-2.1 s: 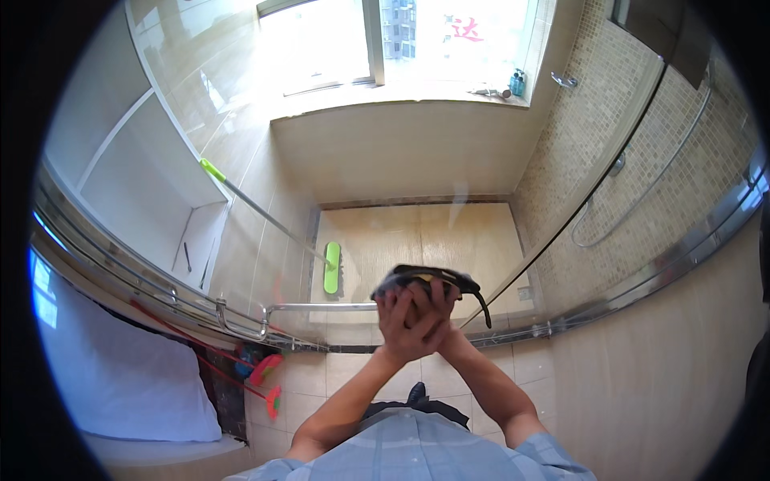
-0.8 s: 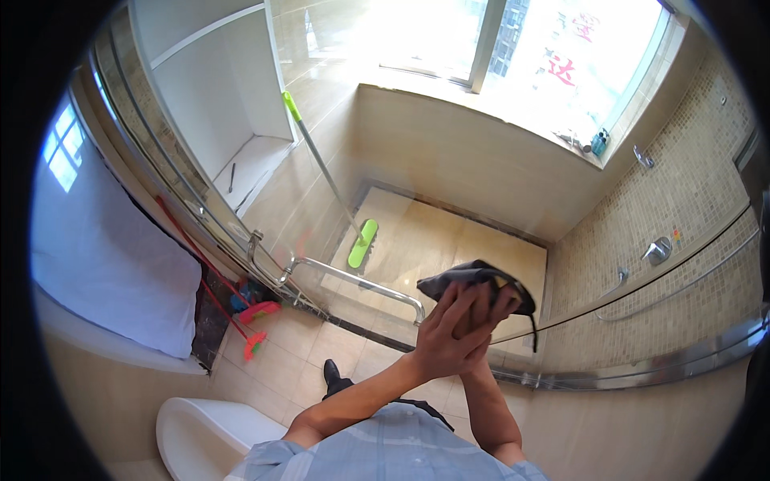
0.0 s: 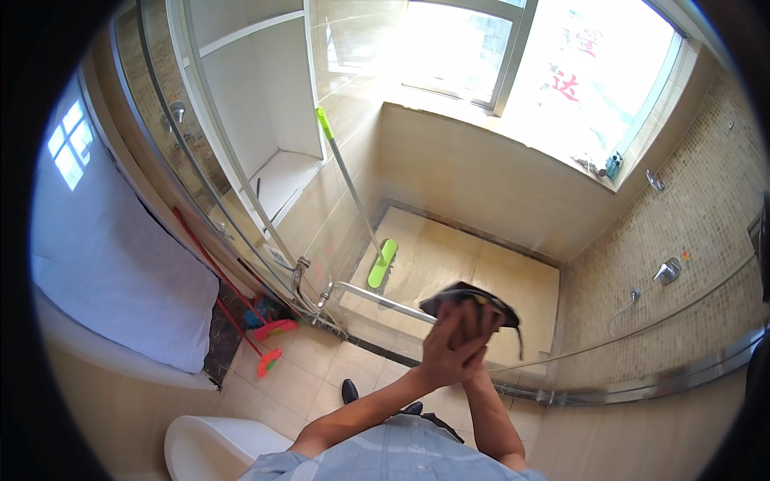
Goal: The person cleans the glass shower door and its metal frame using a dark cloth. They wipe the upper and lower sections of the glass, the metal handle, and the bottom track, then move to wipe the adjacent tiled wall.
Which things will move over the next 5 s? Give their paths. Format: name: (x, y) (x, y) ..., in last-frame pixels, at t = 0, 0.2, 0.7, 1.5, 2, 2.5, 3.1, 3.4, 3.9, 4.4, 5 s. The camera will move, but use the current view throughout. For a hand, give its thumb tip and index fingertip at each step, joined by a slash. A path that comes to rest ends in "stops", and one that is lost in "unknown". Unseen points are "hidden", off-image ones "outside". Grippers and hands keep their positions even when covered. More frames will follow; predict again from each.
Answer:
dark gray cleaning cloth: (470, 303) (485, 283) (384, 274) (289, 175) (323, 250) (356, 244) (307, 266) (314, 271) (318, 273) (312, 299) (323, 324)
left hand: (480, 350)/(483, 338) (487, 329)/(497, 323) (398, 314)/(394, 295) (300, 230)/(284, 210) (333, 283)/(313, 261) (378, 293)/(354, 270) (306, 286)/(296, 267) (325, 288)/(300, 264) (320, 282)/(314, 283) (326, 299)/(317, 295) (332, 328)/(325, 322)
right hand: (441, 312)/(443, 299) (458, 288)/(484, 269) (356, 296)/(353, 272) (259, 212)/(248, 181) (314, 287)/(302, 266) (333, 263)/(326, 247) (292, 300)/(292, 274) (330, 312)/(327, 302) (332, 325)/(326, 320) (377, 365)/(377, 362) (377, 379)/(377, 371)

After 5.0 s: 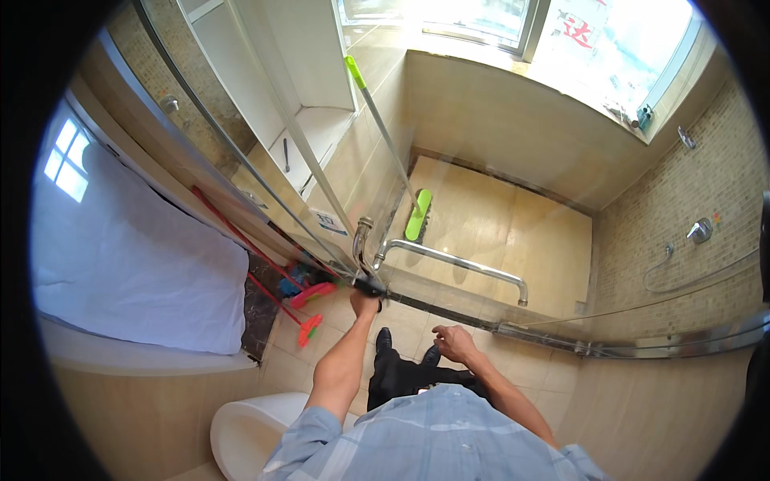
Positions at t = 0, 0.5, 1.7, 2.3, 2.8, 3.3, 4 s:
dark gray cleaning cloth: (369, 286) (405, 306) (370, 276) (374, 278) (457, 301) (490, 238) (443, 223)
left hand: (380, 289)/(371, 284) (404, 315)/(395, 290) (351, 268)/(354, 273) (365, 277)/(371, 279) (400, 314)/(402, 313) (374, 249)/(379, 234) (395, 265)/(400, 252)
right hand: (436, 340)/(435, 332) (406, 307)/(407, 308) (376, 257)/(367, 257) (375, 265)/(379, 268) (480, 308)/(472, 290) (448, 227)/(524, 242) (414, 223)/(452, 206)

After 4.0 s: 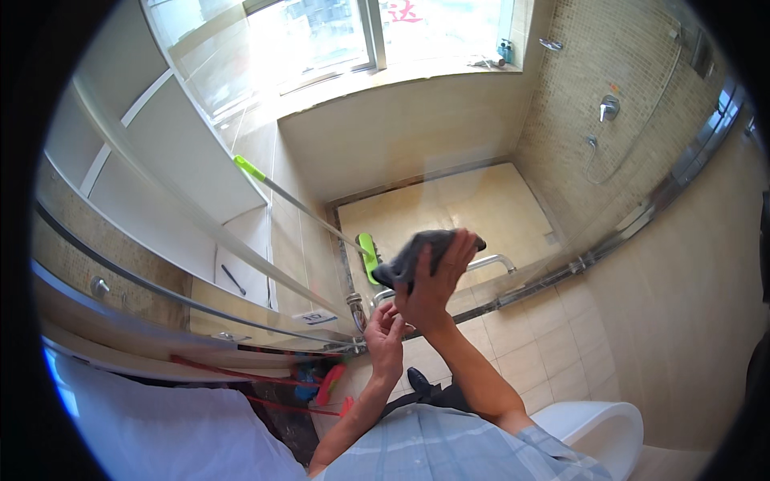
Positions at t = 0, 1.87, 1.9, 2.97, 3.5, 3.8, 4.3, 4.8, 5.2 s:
dark gray cleaning cloth: (423, 256) (388, 302) (395, 297) (417, 293) (450, 242) (376, 229) (314, 259) (345, 142) (279, 202)
left hand: (399, 314)/(395, 301) (395, 326)/(396, 314) (395, 326)/(395, 314) (398, 298)/(406, 296) (425, 261)/(439, 259) (339, 270)/(364, 257) (313, 290)/(320, 264) (316, 212)/(339, 216) (268, 316)/(284, 291)
right hand: (398, 271)/(424, 239) (388, 316)/(361, 312) (394, 313)/(365, 308) (425, 311)/(410, 299) (454, 239)/(477, 229) (371, 272)/(370, 243) (318, 301)/(298, 283) (330, 203)/(323, 141) (285, 254)/(261, 230)

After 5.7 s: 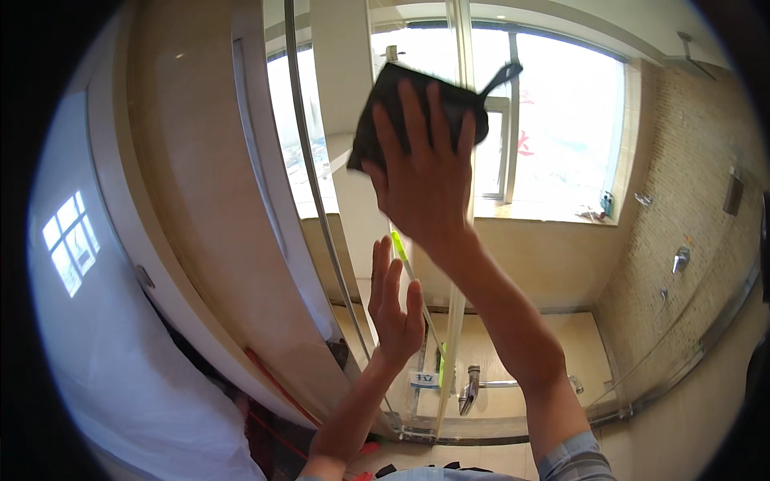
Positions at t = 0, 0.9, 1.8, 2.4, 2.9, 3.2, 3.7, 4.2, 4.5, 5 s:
dark gray cleaning cloth: (416, 118) (343, 41) (397, 350) (416, 235) (426, 380) (426, 379) (435, 378) (406, 390) (389, 345) (394, 393)
left hand: (417, 286)/(398, 251) (378, 282)/(368, 254) (401, 382)/(386, 363) (405, 299)/(400, 275) (412, 391)/(413, 391) (415, 382)/(424, 384) (432, 377)/(431, 382) (398, 389)/(399, 392) (383, 346)/(386, 345) (393, 383)/(391, 390)
right hand: (369, 165)/(379, 111) (311, 49)/outside (381, 365)/(375, 347) (383, 272)/(389, 234) (407, 393)/(420, 375) (415, 400)/(420, 380) (431, 390)/(441, 379) (409, 388)/(411, 395) (396, 349)/(398, 352) (397, 395)/(396, 394)

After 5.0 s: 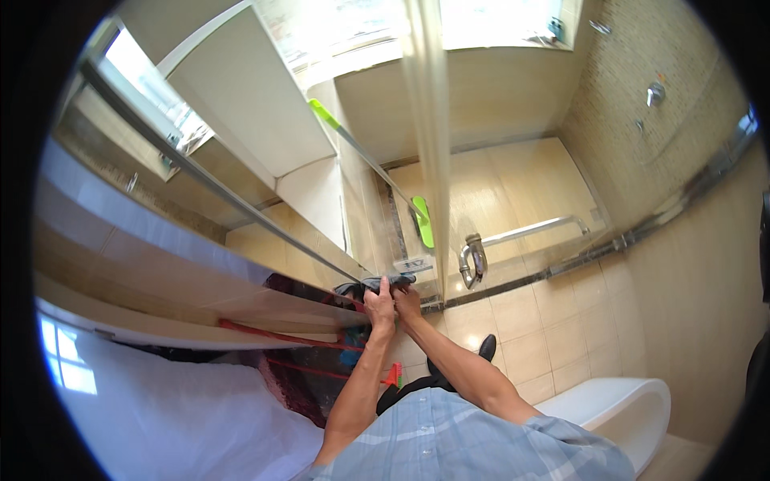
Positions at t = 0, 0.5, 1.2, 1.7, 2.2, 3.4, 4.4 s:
dark gray cleaning cloth: (387, 285) (438, 275) (445, 271) (440, 304) (477, 267) (510, 257) (545, 250)
left hand: (382, 276)/(383, 283) (440, 270)/(434, 277) (456, 270)/(458, 272) (453, 307)/(437, 308) (476, 265)/(476, 271) (519, 254)/(521, 256) (555, 248)/(556, 247)
right hand: (391, 286)/(390, 283) (445, 277)/(445, 268) (446, 280)/(460, 264) (440, 309)/(438, 305) (479, 264)/(481, 259) (533, 248)/(527, 252) (563, 242)/(555, 246)

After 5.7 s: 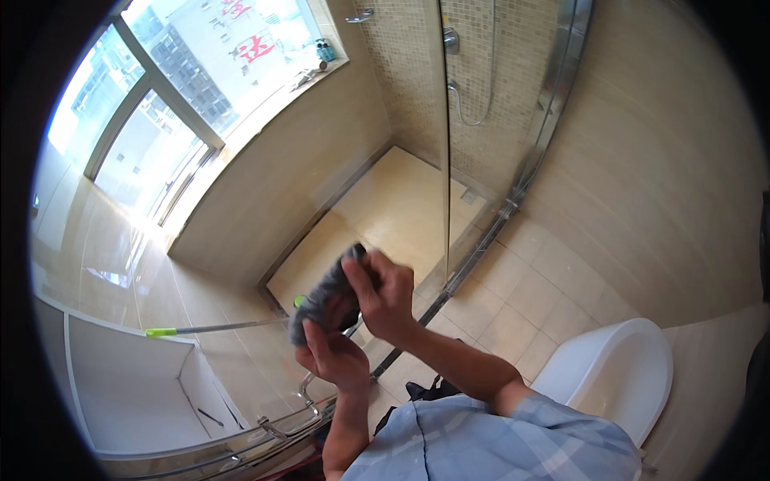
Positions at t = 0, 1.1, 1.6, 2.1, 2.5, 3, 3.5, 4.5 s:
dark gray cleaning cloth: (330, 297) (408, 188) (261, 150) (438, 224) (422, 260) (284, 310) (342, 288) (228, 388)
left hand: (305, 324)/(320, 300) (390, 211)/(405, 193) (241, 303)/(233, 246) (444, 231)/(445, 215) (420, 268)/(426, 266) (253, 381)/(250, 327) (323, 315)/(334, 291) (211, 403)/(219, 384)
right hand: (345, 259)/(359, 279) (431, 141)/(433, 157) (198, 167)/(232, 172) (457, 196)/(456, 207) (440, 236)/(437, 247) (257, 334)/(277, 331) (340, 271)/(355, 271) (212, 374)/(223, 372)

